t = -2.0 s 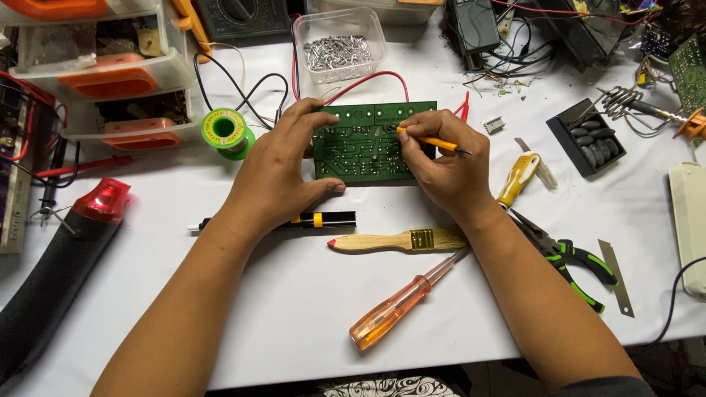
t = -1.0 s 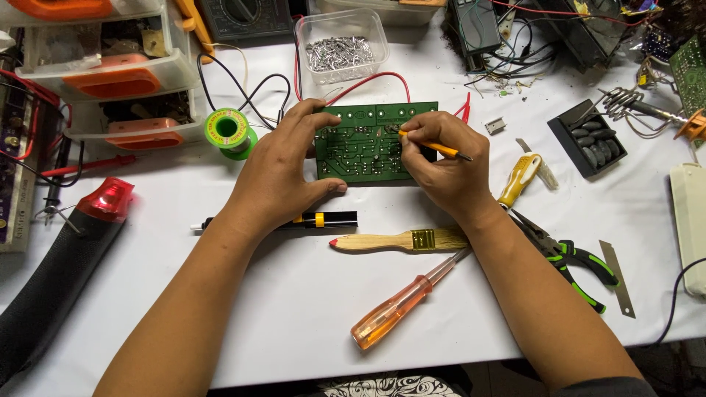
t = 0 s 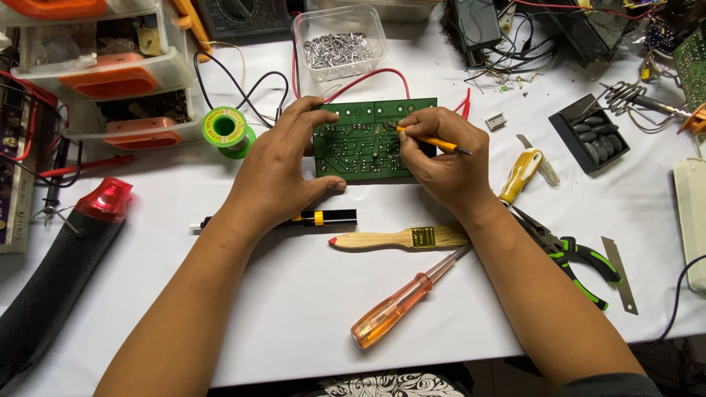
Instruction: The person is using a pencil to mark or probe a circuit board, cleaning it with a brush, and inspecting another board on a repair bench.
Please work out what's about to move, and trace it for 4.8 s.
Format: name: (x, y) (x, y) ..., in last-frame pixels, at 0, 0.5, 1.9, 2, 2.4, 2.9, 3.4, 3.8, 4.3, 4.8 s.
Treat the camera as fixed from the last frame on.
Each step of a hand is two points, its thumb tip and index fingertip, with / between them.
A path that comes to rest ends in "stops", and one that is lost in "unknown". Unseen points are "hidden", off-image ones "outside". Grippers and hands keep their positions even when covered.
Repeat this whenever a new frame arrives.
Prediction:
green circuit board: (375, 139) (376, 139) (375, 139) (375, 140) (374, 139) (371, 133) (373, 136) (380, 142) (385, 151) (385, 151)
orange pencil-like tool: (435, 141) (434, 139) (431, 142) (432, 142) (434, 138) (436, 137) (445, 132) (432, 138) (424, 145) (423, 150)
left hand: (342, 184)/(337, 116) (343, 184)/(338, 117) (344, 187)/(337, 118) (343, 187)/(338, 117) (343, 187)/(331, 102) (341, 190)/(317, 94) (347, 194)/(326, 95) (343, 192)/(330, 93) (349, 198)/(338, 106) (348, 196)/(339, 107)
right hand: (404, 132)/(408, 132) (404, 128)/(407, 131) (399, 131)/(404, 134) (399, 133)/(405, 134) (403, 131)/(410, 132) (405, 130)/(411, 132) (410, 120)/(419, 124) (395, 128)/(404, 130) (389, 135)/(396, 136) (387, 140)/(396, 141)

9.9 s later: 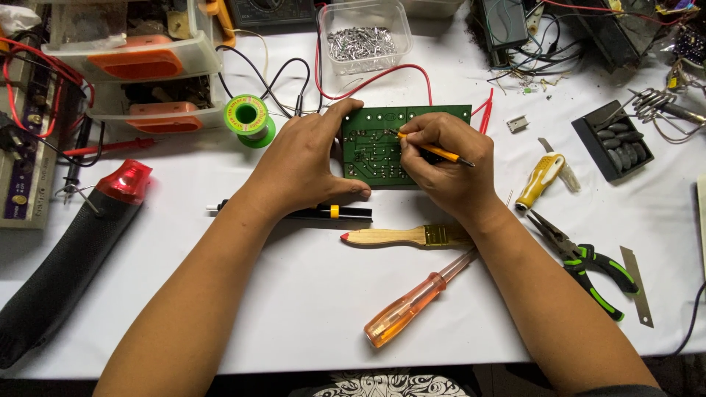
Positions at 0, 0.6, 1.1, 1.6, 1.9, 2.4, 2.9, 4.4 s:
orange pencil-like tool: (436, 151) (435, 149) (436, 151) (436, 151) (435, 150) (436, 151) (471, 146) (527, 178)
right hand: (406, 135)/(411, 143) (405, 135)/(408, 139) (404, 136)/(409, 142) (404, 134)/(410, 141) (404, 135)/(409, 141) (405, 136)/(410, 143) (428, 133)/(437, 139) (485, 176)/(479, 172)

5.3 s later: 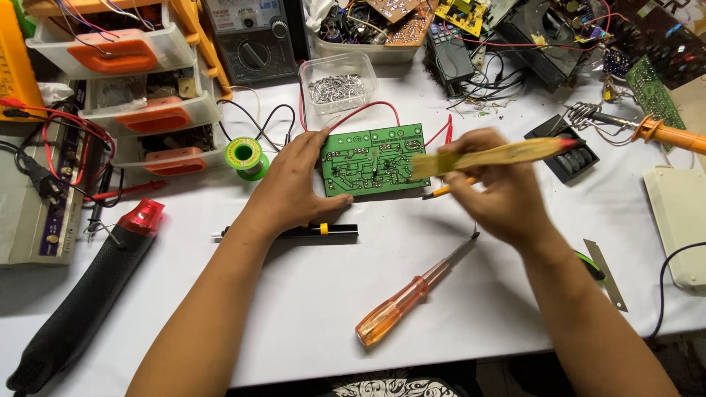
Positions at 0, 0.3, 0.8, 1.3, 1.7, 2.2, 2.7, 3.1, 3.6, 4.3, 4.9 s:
wooden paintbrush with red tip: (496, 156) (485, 146) (480, 132) (424, 132) (406, 117) (381, 123) (390, 133) (402, 131) (391, 144) (472, 121) (481, 231)
right hand: (451, 177)/(453, 149) (460, 157)/(455, 137) (453, 139)/(445, 123) (398, 145)/(387, 128) (392, 123)/(383, 113) (365, 137)/(357, 124) (358, 152)/(356, 140) (377, 143)/(370, 130) (374, 160)/(372, 148) (441, 129)/(438, 120) (472, 213)/(463, 205)

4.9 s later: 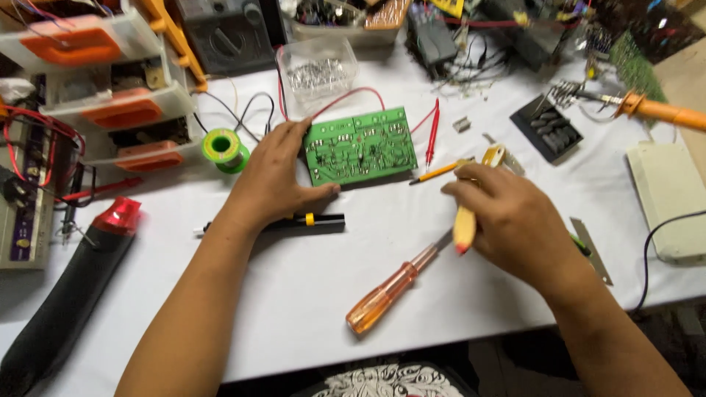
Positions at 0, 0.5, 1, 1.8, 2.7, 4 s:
orange pencil-like tool: (440, 171) (437, 173) (448, 128) (357, 128) (352, 141) (351, 142)
wooden paintbrush with red tip: (467, 215) (423, 254) stops
right hand: (459, 198)/(450, 190) (462, 181)/(453, 174) (459, 138)/(450, 135) (334, 141)/(329, 132) (329, 146)/(327, 141) (327, 146)/(328, 145)

